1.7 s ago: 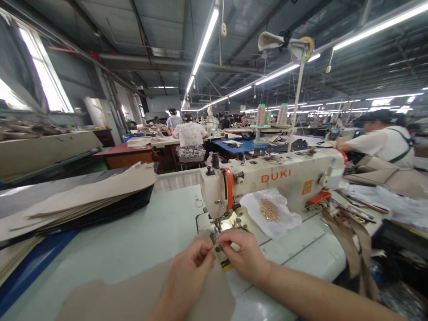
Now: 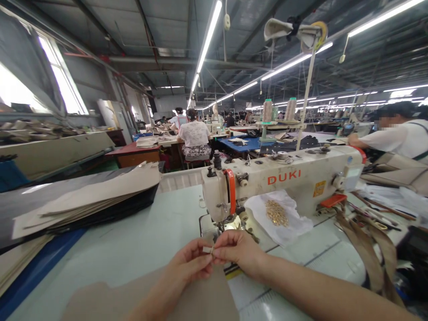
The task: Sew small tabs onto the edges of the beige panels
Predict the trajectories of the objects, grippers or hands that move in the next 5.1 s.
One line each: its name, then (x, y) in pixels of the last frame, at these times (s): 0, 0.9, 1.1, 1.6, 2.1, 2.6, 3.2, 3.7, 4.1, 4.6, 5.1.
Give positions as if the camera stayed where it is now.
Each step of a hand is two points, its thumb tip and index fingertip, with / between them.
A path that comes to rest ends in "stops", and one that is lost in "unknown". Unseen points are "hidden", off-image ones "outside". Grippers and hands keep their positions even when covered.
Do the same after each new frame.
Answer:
small beige tab: (207, 251) (209, 265) (209, 264) (211, 261) (213, 256) (212, 257) (214, 257) (216, 251) (216, 252) (221, 256) (222, 255)
small gold ring: (212, 251) (212, 262) (212, 261) (211, 261) (213, 256) (209, 258) (212, 258) (212, 252) (211, 257) hidden hidden
left hand: (214, 256)/(212, 252) (216, 261)/(210, 262) (216, 262)/(211, 262) (214, 261)/(209, 262) (214, 259)/(208, 258) (212, 258)/(205, 258) (213, 259)/(213, 262) (204, 258)/(208, 245) (212, 275)/(214, 248) (217, 263)/(221, 270) (216, 260)/(220, 269)
right hand: (211, 254)/(216, 251) (212, 260)/(216, 259) (212, 261)/(216, 260) (217, 259)/(220, 264) (219, 255)/(220, 260) (218, 257)/(218, 257) (219, 258)/(217, 262) (225, 252)/(224, 257) (225, 258)/(224, 262) (222, 258)/(228, 263) (229, 251)/(227, 257)

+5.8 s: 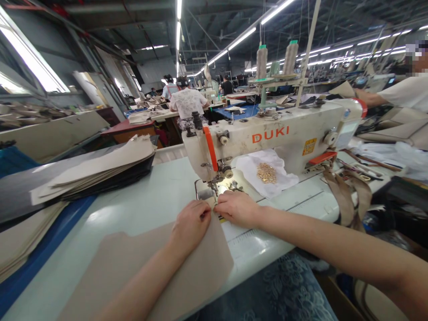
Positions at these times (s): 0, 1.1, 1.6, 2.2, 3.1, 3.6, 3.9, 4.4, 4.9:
beige fabric panel: (151, 267) (151, 266) (151, 262) (152, 262) (152, 266) (156, 258) (161, 249) (161, 245) (161, 243)
small beige tab: (213, 209) (212, 212) (213, 209) (213, 208) (213, 208) (215, 202) (217, 194) stops
left hand: (208, 211)/(211, 217) (209, 211)/(211, 215) (210, 206)/(213, 210) (210, 206)/(214, 210) (209, 209)/(215, 209) (213, 205)/(218, 205) (214, 199)/(219, 197) (213, 196)/(217, 195) (213, 196)/(216, 196)
right hand: (217, 213)/(221, 215) (217, 231)/(219, 232) (218, 231)/(220, 232) (218, 231)/(220, 232) (215, 222)/(217, 220) (220, 216)/(221, 214) (221, 208)/(221, 207) (220, 205)/(220, 205) (219, 205)/(220, 205)

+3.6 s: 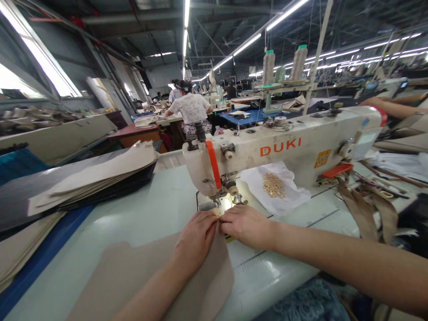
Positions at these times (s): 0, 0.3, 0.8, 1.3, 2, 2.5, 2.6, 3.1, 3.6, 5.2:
beige fabric panel: (154, 278) (162, 262) (164, 254) (165, 253) (162, 262) (165, 253) (166, 253) (169, 254) (160, 261) hidden
small beige tab: (219, 218) (221, 209) (220, 208) (220, 208) (220, 210) (220, 208) (220, 208) (220, 208) (218, 209) hidden
left hand: (216, 222)/(222, 221) (218, 214)/(223, 212) (217, 211)/(221, 209) (217, 211)/(220, 209) (217, 216)/(220, 210) (218, 214)/(221, 210) (218, 214)/(221, 210) (219, 213)/(221, 209) (215, 216)/(219, 211) unknown
right hand: (224, 234)/(225, 231) (225, 225)/(226, 223) (224, 221)/(225, 220) (223, 221)/(224, 220) (225, 226)/(227, 226) (223, 225)/(225, 224) (223, 224)/(225, 223) (223, 224)/(225, 224) (223, 225)/(224, 227) (227, 223)/(226, 230)

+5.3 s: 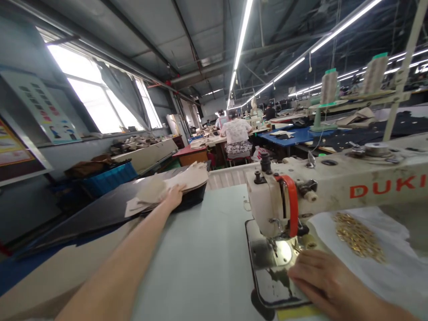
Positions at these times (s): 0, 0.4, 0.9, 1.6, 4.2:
beige fabric panel: (57, 272) (57, 272) (14, 306) hidden hidden
left hand: (181, 189)/(186, 184) (183, 191)/(182, 184) (120, 246)/(113, 245) (138, 265)/(143, 265) outside
right hand: (295, 277)/(291, 284) (292, 278)/(287, 281) (299, 288)/(292, 289) (301, 295)/(293, 291) unknown

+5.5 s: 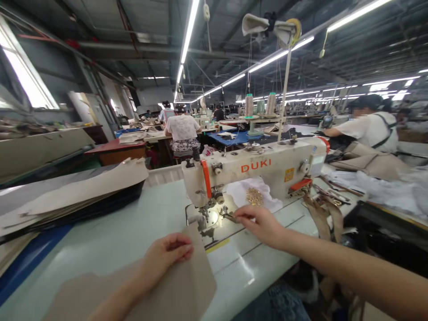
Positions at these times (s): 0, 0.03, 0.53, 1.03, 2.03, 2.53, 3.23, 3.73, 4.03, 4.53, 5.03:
small gold ring: hidden hidden hidden hidden (199, 237) (196, 240) (189, 238) (189, 243) (188, 245) (190, 243) (192, 238)
left hand: (194, 244)/(191, 246) (194, 243)/(191, 245) (192, 242)/(190, 246) (193, 242)/(191, 245) (191, 241)/(192, 241) (191, 242)/(191, 243) (187, 233)/(185, 238) (192, 242)/(189, 245) (188, 248)/(187, 249) (189, 246)/(188, 247) (193, 241)/(187, 238)
right hand: (237, 218)/(232, 218) (243, 211)/(237, 211) (242, 196)/(243, 191) (248, 191)/(246, 194) (202, 236)/(199, 240) (198, 238)/(196, 239) (189, 240)/(192, 237) (187, 243)/(191, 241) (187, 255)/(190, 244) (197, 241)/(195, 245) (198, 238)/(197, 244)

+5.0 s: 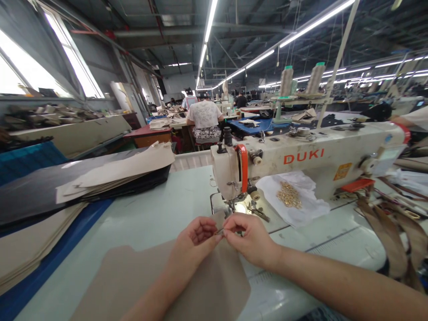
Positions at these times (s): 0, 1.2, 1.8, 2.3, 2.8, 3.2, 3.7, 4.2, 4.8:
small beige tab: (220, 232) (221, 235) (235, 231) (227, 232) (231, 228) stops
small gold ring: (221, 232) (220, 236) (231, 233) (223, 232) hidden hidden hidden hidden hidden
left hand: (222, 235)/(216, 230) (219, 236)/(221, 237) (223, 248)/(223, 224) (223, 242)/(227, 232) (227, 233)/(231, 240) (226, 232)/(230, 238) (228, 232)/(230, 239) (228, 231)/(230, 238) (228, 229)/(230, 234)
right hand: (228, 233)/(226, 239) (226, 236)/(223, 238) (240, 231)/(241, 235) (230, 231)/(232, 232) unknown

